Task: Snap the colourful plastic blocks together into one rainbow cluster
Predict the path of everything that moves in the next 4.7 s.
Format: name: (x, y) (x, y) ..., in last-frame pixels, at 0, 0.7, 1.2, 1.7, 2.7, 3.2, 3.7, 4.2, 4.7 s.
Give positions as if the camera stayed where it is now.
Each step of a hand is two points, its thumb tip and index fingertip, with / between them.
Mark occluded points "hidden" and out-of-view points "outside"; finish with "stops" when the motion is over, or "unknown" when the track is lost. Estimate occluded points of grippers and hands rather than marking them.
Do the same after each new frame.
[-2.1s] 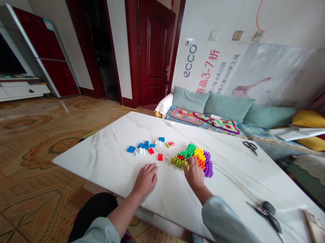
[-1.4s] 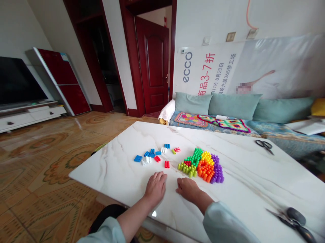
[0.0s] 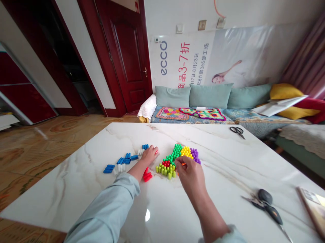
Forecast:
lime green block: hidden (151, 173) (147, 179) (169, 158) (173, 164) (174, 168) (171, 172) hidden hidden
red block: (157, 152) (154, 165) (146, 172) (153, 183) (154, 183) (154, 184) stops
left hand: (158, 153)/(158, 152) (151, 158)/(154, 161) (144, 169)/(156, 173) (152, 176)/(154, 177) (158, 182)/(160, 184) (158, 182)/(160, 185) (158, 181)/(160, 184) (153, 179)/(153, 173) (152, 179)/(155, 175)
right hand: (178, 161)/(175, 164) (158, 174)/(157, 170) (150, 178)/(150, 176) (173, 155)/(175, 157) (175, 157)/(174, 157) (182, 166)/(177, 166) (179, 168)/(174, 168) (161, 187)/(156, 178) (157, 189)/(158, 182)

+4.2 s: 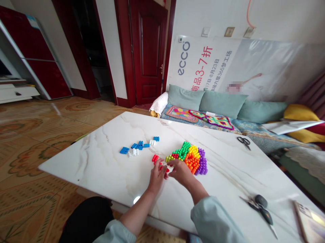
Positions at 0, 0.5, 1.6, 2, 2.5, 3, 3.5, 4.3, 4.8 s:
red block: (166, 173) (166, 171) (170, 169) (170, 168) (172, 165) stops
red block: (159, 164) (159, 164) (159, 164) (159, 164) (159, 165) (158, 166) (160, 171) (161, 165) (167, 164)
red block: (155, 159) (155, 159) (155, 159) (155, 159) (155, 159) (156, 161) (154, 167) (152, 168) (160, 164)
left hand: (166, 165)/(164, 161) (165, 165)/(166, 163) (166, 171)/(167, 163) (168, 172)/(170, 165) (167, 167)/(167, 163) (158, 166)/(161, 164) (159, 165)/(158, 166) (160, 166)/(159, 165) (163, 164)/(164, 160)
right hand: (171, 174)/(167, 166) (167, 174)/(168, 169) (174, 166)/(174, 165) (184, 166)/(184, 167) (180, 166)/(180, 167) (175, 166)/(175, 168) (164, 170)/(162, 160) (165, 166)/(165, 164) (181, 155)/(180, 153)

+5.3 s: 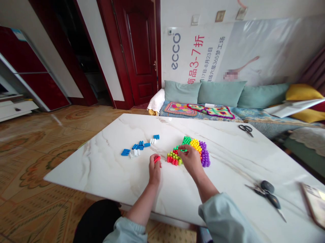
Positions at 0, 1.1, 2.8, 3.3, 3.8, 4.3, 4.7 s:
red block: (157, 159) (155, 158) (166, 160) stops
right hand: (180, 151)/(178, 149) (178, 154)/(175, 153) (208, 144)/(206, 143) (209, 145)/(207, 144) (209, 146)/(206, 144) (200, 145)/(199, 144) (195, 145)/(194, 144)

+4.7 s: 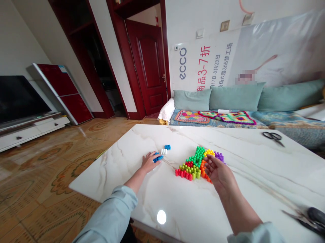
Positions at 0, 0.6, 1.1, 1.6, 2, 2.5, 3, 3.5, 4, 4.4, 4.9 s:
blue block: (168, 147) (170, 147) (172, 151) (182, 178) (196, 178) (204, 178) (205, 182) stops
blue block: (159, 158) (173, 168) stops
blue block: (155, 160) (166, 169) (166, 169) (166, 169) (166, 169) (166, 169) (166, 169) (167, 171) (167, 171) (170, 171) (166, 174)
blue block: hidden hidden hidden hidden hidden hidden hidden (163, 164) (163, 165) (167, 170) (172, 178)
blue block: (156, 154) (171, 162) stops
left hand: (160, 161)/(161, 155) (170, 153)/(170, 145) (172, 152)/(175, 149) (181, 174)/(181, 168) (186, 184)/(188, 185) (188, 193)/(189, 197) (184, 191)/(188, 193) (171, 172)/(168, 164) (168, 171)/(167, 169) (172, 172)/(171, 169) (169, 175)/(170, 176)
right hand: (209, 157)/(208, 156) (207, 155)/(206, 156) (206, 154)/(205, 155) (183, 180)/(179, 176) (196, 179)/(194, 177) (207, 180)/(205, 179) (208, 176)/(206, 176) (194, 175)/(192, 175) (186, 179)/(184, 178) (183, 179)/(180, 175) (173, 184)/(168, 170)

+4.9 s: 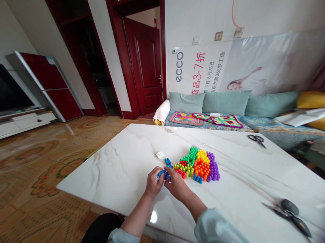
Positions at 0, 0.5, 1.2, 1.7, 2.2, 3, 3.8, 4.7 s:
blue block: (170, 165) (170, 165) (170, 165) (170, 165) (170, 165) (170, 165) (170, 165) (169, 174)
blue block: (161, 173) (178, 167) (198, 180) (193, 178) (191, 179) hidden hidden hidden
blue block: (167, 176) (170, 186) (170, 186) (170, 186) (170, 188) (184, 183) (194, 179) hidden
left hand: (164, 173)/(166, 175) (168, 175)/(169, 179) (169, 176)/(169, 179) (169, 175)/(168, 179) (168, 175)/(168, 179) (168, 174)/(168, 178) (168, 174)/(167, 179) (170, 176)/(172, 170)
right hand: (168, 183)/(163, 168) (179, 170)/(177, 168) (202, 183)/(198, 181) (196, 179)/(194, 178) (177, 189)/(168, 186) (187, 184)/(184, 184) (202, 180)/(201, 179) (178, 181)/(175, 173)

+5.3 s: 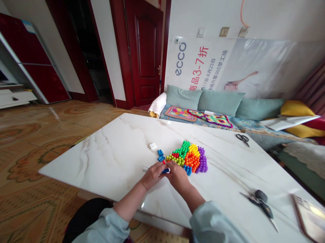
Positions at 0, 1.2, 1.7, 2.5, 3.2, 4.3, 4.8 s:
blue block: (166, 171) (180, 159) (180, 173) hidden hidden (181, 169) hidden
blue block: (160, 153) (160, 153) (160, 153) (160, 153) (160, 153) (159, 154) (158, 164)
white block: hidden hidden hidden (149, 167) (165, 173) (162, 177) (162, 177)
left hand: (166, 173)/(169, 166) (165, 169)/(166, 163) (163, 166)/(165, 160) (140, 156)/(152, 154) (159, 162)/(162, 156) (161, 156)/(157, 152) (157, 152)/(162, 164)
right hand: (168, 173)/(165, 168) (182, 161)/(180, 159) (188, 175)/(184, 173) (167, 171)/(167, 167) (171, 177)/(164, 169) (168, 181)/(165, 175) (165, 168)/(168, 158)

